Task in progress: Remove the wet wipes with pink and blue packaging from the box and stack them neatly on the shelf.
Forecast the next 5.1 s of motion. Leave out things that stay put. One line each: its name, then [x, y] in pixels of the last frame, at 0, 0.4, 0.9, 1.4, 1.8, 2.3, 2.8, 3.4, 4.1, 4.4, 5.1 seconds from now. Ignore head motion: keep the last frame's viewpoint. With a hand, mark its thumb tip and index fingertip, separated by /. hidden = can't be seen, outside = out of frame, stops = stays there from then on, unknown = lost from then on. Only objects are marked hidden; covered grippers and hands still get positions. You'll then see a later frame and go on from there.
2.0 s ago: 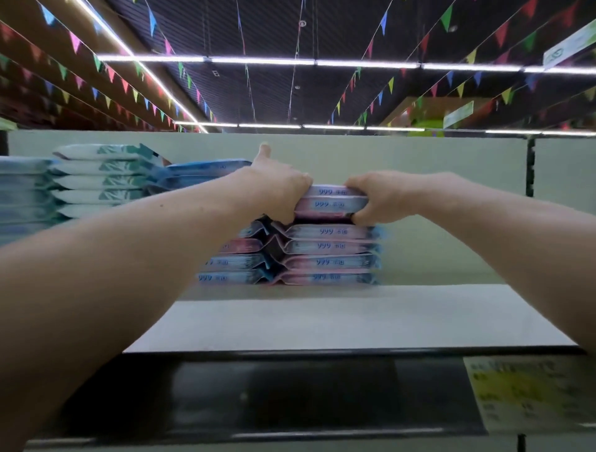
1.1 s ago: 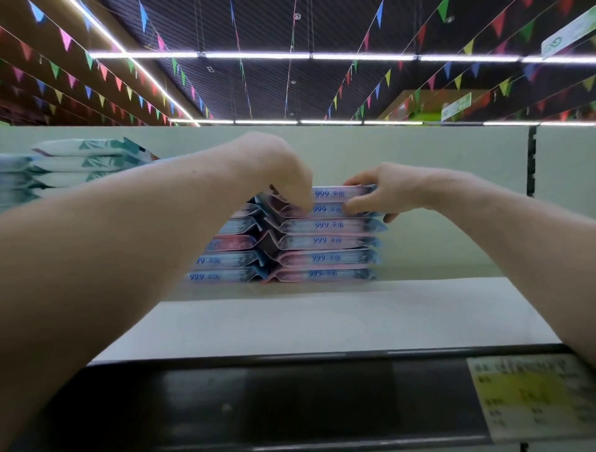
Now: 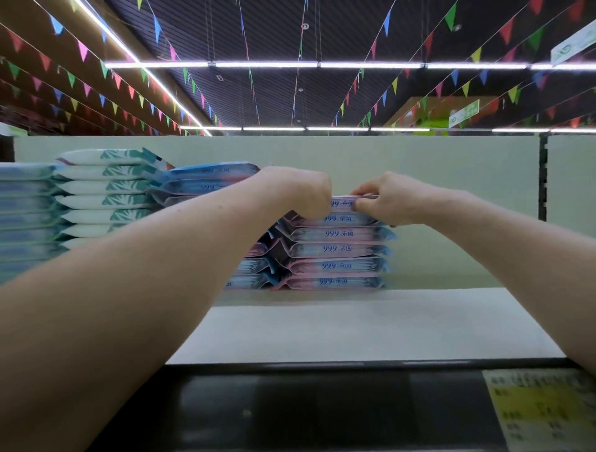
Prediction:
left hand: [314, 202]/[320, 212] [314, 199]/[319, 208] [310, 198]/[322, 202] [312, 196]/[319, 193] [388, 191]/[399, 181] outside unknown
right hand: [349, 197]/[343, 199] [350, 198]/[348, 202] [351, 195]/[342, 194] [373, 200]/[345, 195] [446, 213]/[419, 205] unknown

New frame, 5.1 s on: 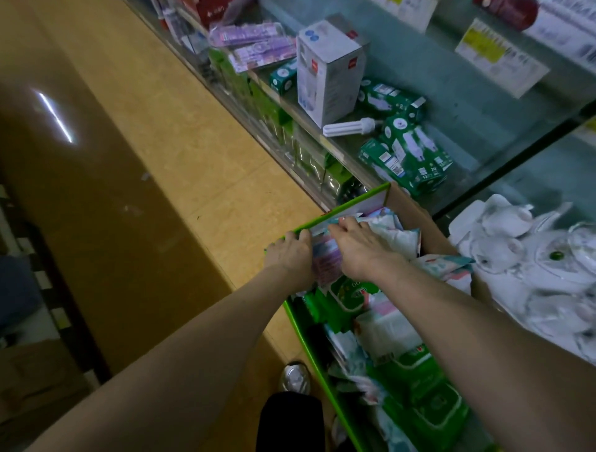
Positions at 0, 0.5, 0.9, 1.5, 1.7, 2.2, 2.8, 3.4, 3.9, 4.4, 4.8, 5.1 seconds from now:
pair of pink and blue wet wipe packs: [325, 253] [330, 259] [338, 260] [383, 217] [404, 173] hidden hidden hidden hidden hidden hidden hidden
left hand: [313, 274]/[305, 237] [313, 288]/[311, 250] [327, 276]/[317, 253] [352, 238]/[338, 197] [345, 214]/[321, 135] unknown
right hand: [347, 257]/[330, 223] [327, 240]/[341, 231] [339, 241]/[346, 244] [401, 189]/[400, 200] [443, 102]/[427, 123] unknown

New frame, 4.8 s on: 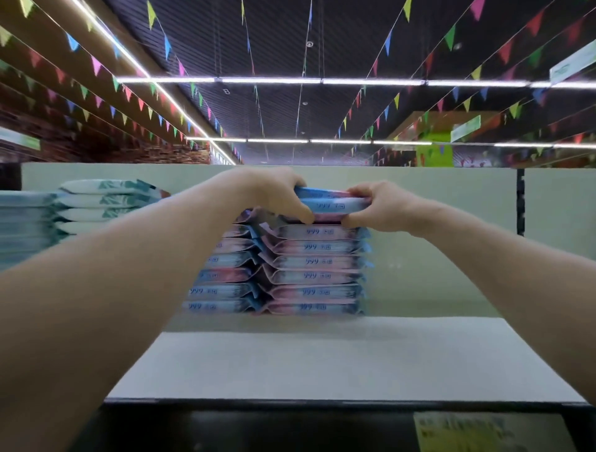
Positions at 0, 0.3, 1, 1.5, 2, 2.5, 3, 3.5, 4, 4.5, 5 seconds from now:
pair of pink and blue wet wipe packs: [330, 205] [324, 208] [337, 159] [320, 201] [324, 207] [320, 211] [319, 210] [319, 211] [320, 211] [315, 211] [309, 212]
left hand: [309, 219]/[307, 204] [295, 220]/[304, 208] [326, 204]/[309, 157] [292, 206]/[291, 189] [307, 216]/[314, 186] [302, 200]/[311, 195] [298, 204]/[307, 197] [269, 200]/[291, 204] [309, 209]/[308, 192] [296, 204]/[300, 193] [282, 200]/[283, 179]
right hand: [342, 221]/[333, 201] [333, 218]/[331, 201] [358, 181]/[357, 151] [342, 203]/[366, 163] [334, 211]/[332, 179] [333, 209]/[339, 206] [331, 213]/[337, 195] [331, 207]/[346, 200] [338, 197]/[336, 241] [344, 191]/[348, 231] [314, 210]/[325, 181]

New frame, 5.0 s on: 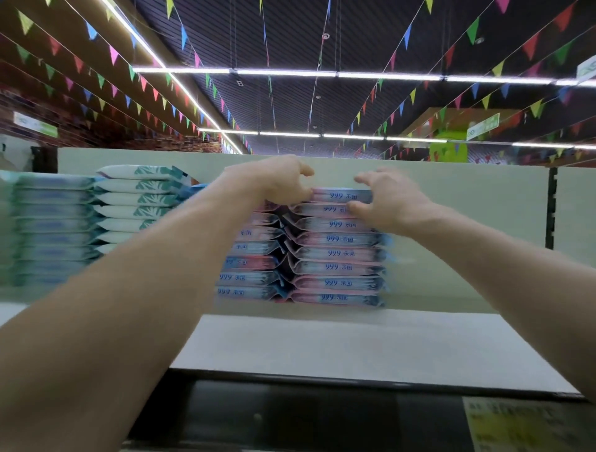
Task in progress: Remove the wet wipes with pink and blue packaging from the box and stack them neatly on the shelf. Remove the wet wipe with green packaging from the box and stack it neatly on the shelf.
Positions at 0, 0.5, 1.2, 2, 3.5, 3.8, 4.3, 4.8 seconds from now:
left hand: [313, 190]/[313, 170] [249, 215]/[261, 175] [274, 258]/[246, 280] [271, 251]/[255, 261] [510, 261]/[500, 238] outside outside unknown
right hand: [345, 201]/[355, 173] [326, 216]/[311, 192] [290, 265]/[310, 286] [294, 255]/[312, 263] [549, 278]/[538, 265] outside unknown

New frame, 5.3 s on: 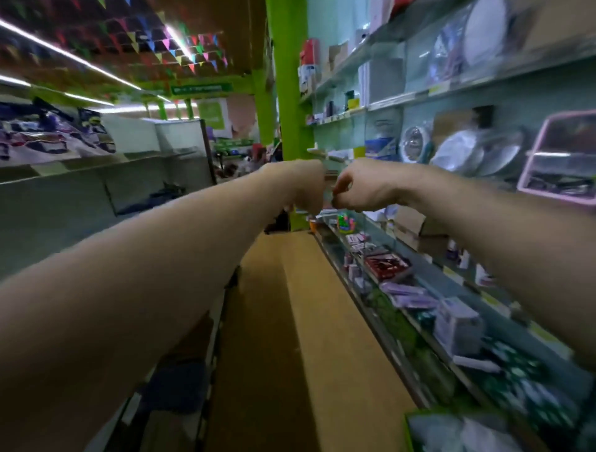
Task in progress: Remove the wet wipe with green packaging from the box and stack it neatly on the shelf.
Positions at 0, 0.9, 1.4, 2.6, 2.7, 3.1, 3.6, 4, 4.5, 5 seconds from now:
left hand: [316, 207]/[309, 203] [515, 405]/[503, 397] outside outside outside outside outside outside outside outside
right hand: [328, 202]/[340, 210] [533, 392]/[542, 406] outside outside outside outside outside outside outside outside

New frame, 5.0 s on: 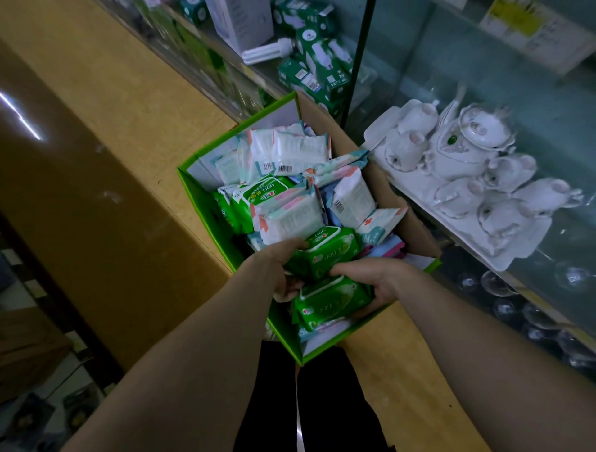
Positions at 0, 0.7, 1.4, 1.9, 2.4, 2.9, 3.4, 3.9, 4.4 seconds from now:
green wet wipe pack: [325, 251] [319, 228] [321, 65] outside hidden hidden hidden hidden hidden
green wet wipe pack: [332, 300] [381, 244] [355, 163] [291, 57] outside hidden hidden hidden hidden
left hand: [315, 247]/[302, 267] [296, 225]/[308, 236] [270, 73]/[311, 104] outside unknown
right hand: [328, 279]/[331, 290] [368, 217]/[376, 222] [366, 92]/[349, 120] outside unknown

